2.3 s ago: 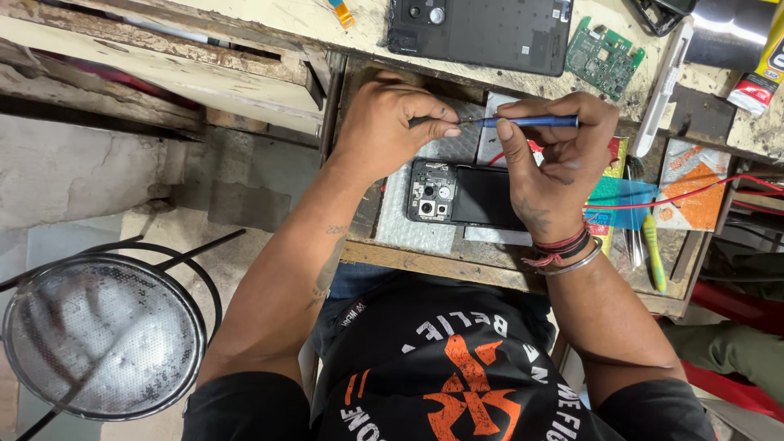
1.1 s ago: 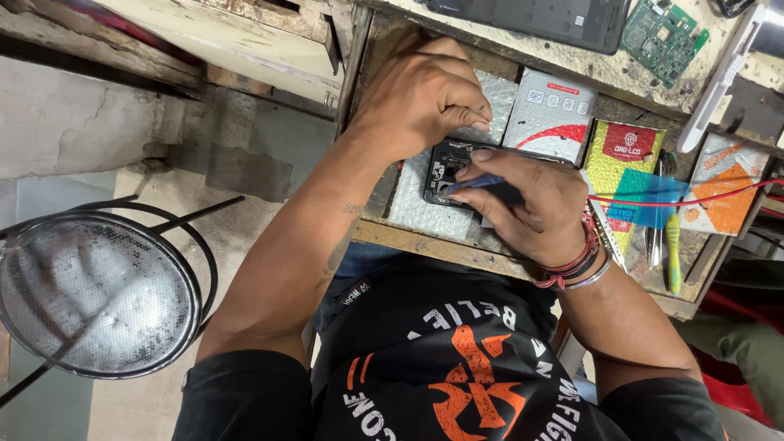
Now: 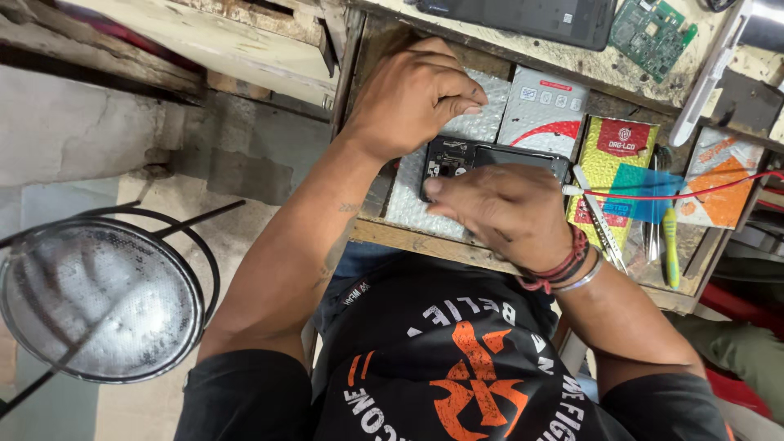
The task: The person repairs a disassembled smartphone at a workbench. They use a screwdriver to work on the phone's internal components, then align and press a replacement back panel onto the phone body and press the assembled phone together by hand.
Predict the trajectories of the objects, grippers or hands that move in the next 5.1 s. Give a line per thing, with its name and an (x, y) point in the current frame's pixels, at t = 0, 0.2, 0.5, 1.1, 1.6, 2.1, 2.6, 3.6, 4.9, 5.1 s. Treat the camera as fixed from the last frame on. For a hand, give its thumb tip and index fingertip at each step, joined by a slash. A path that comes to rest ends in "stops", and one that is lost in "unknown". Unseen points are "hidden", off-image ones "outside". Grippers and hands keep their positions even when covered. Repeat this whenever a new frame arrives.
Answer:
blue precision screwdriver: hidden hidden hidden (562, 105) (549, 105) (569, 108) (497, 184) hidden hidden hidden
left hand: (478, 111)/(478, 99) (478, 107)/(479, 93) (478, 109)/(475, 94) (477, 112)/(472, 96) (477, 113)/(473, 96) (478, 109)/(482, 89) (466, 90)/(484, 82) (462, 101)/(483, 94) (480, 108)/(481, 104) (456, 102)/(468, 104)
right hand: (455, 213)/(433, 203) (453, 215)/(425, 203) (460, 224)/(425, 201) (535, 107)/(607, 87) (525, 105)/(583, 85) (535, 112)/(606, 86) (477, 196)/(487, 155) (467, 225)/(450, 204) (460, 225)/(431, 218) (450, 228)/(416, 223)

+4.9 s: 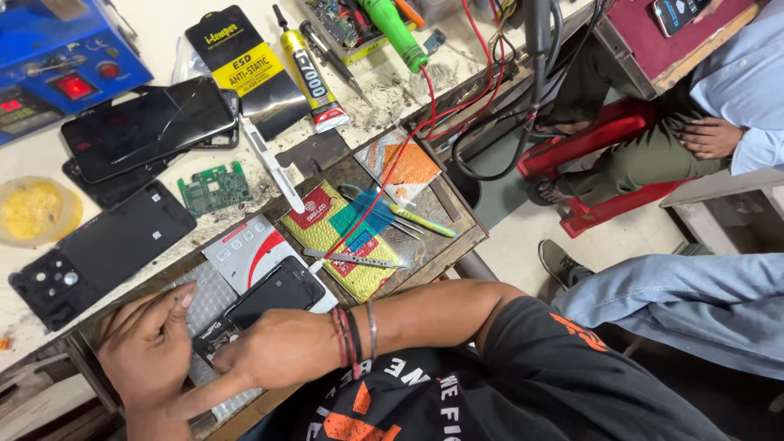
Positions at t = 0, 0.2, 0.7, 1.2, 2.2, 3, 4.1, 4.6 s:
blue precision screwdriver: hidden hidden hidden (217, 318) (242, 303) (257, 323) (245, 340) (262, 319)
left hand: (185, 293)/(186, 290) (175, 301)/(186, 292) (198, 291)/(205, 283) (201, 303)/(204, 291) (228, 327)/(188, 305) (201, 312)/(185, 296) stops
right hand: (243, 373)/(182, 413) (249, 375)/(195, 416) (256, 367)/(244, 353) (225, 336)/(204, 307) (243, 317)/(233, 290) (259, 337)/(227, 310) (253, 345)/(214, 332) (245, 362)/(200, 359)

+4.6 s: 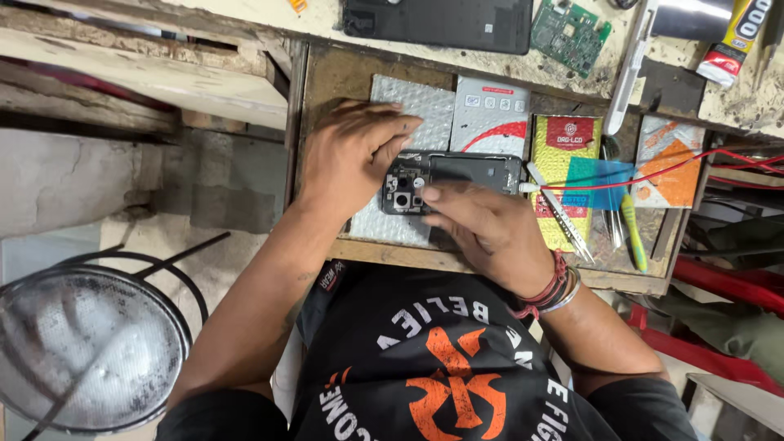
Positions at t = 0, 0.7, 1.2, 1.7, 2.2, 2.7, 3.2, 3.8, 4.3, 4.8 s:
blue precision screwdriver: (464, 201) (496, 196) (511, 154) (543, 165) outside (731, 21) stops
black phone with exposed cameras: (453, 179) (454, 185) (461, 138) (465, 121) stops
Samsung phone body with silver frame: outside outside outside outside outside outside outside outside (686, 284) (585, 269)
black replacement screen with printed film: outside outside outside outside outside outside outside outside (685, 281) (572, 266)
left hand: (406, 139)/(415, 121) (398, 236)/(415, 137) (404, 171)/(430, 74) (408, 154)/(414, 69) (414, 183)/(401, 99) (404, 190)/(386, 103) (344, 185)/(321, 104) (406, 214)/(400, 153) (514, 326)/(530, 210) (456, 307)/(471, 199)
right hand: (428, 224)/(431, 194) (476, 225)/(483, 142) (484, 181)/(513, 89) (521, 197)/(541, 145) outside outside outside outside (514, 266)/(526, 230) (516, 323)/(530, 170)

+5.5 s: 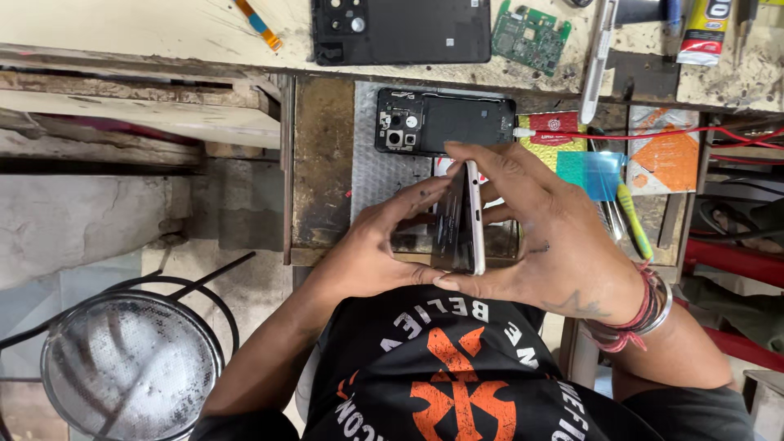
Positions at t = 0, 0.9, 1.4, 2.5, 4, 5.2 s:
Samsung phone body with silver frame: (477, 220) (467, 199) (446, 202) (449, 187) stops
black replacement screen with printed film: (453, 223) (371, 201) (378, 211) (412, 221) stops
left hand: (443, 285)/(441, 177) (407, 260)/(392, 161) (404, 252)/(386, 158) (402, 252)/(386, 152) (408, 249)/(390, 156) (405, 249)/(389, 159)
right hand: (443, 290)/(449, 146) (484, 252)/(519, 149) (470, 245)/(501, 164) (430, 259)/(421, 233) (427, 256)/(422, 223) (427, 257)/(421, 223)

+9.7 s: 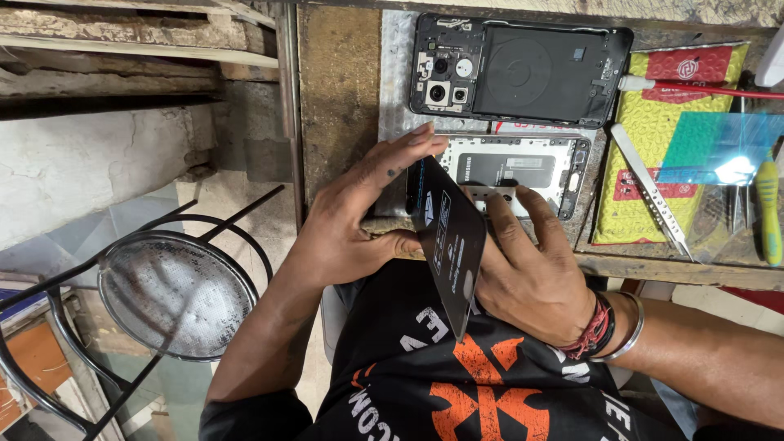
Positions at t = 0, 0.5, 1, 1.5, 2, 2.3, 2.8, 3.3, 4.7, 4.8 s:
Samsung phone body with silver frame: (505, 173) (503, 179) (503, 178) (501, 177) (503, 176) (504, 177) (502, 177) (502, 181) (504, 195) (504, 196)
left hand: (438, 262)/(430, 143) (440, 263)/(425, 148) (439, 264)/(426, 145) (438, 263)/(428, 144) (438, 259)/(429, 142) (439, 265)/(431, 139) (439, 263)/(431, 138) (440, 266)/(433, 145) (444, 272)/(437, 158) (441, 275)/(434, 157)
right hand: (476, 260)/(461, 214) (480, 267)/(465, 228) (480, 263)/(461, 221) (472, 265)/(459, 219) (476, 265)/(465, 222) (478, 264)/(465, 216) (472, 264)/(455, 218) (471, 273)/(442, 228) (464, 282)/(431, 230) (463, 281)/(431, 232)

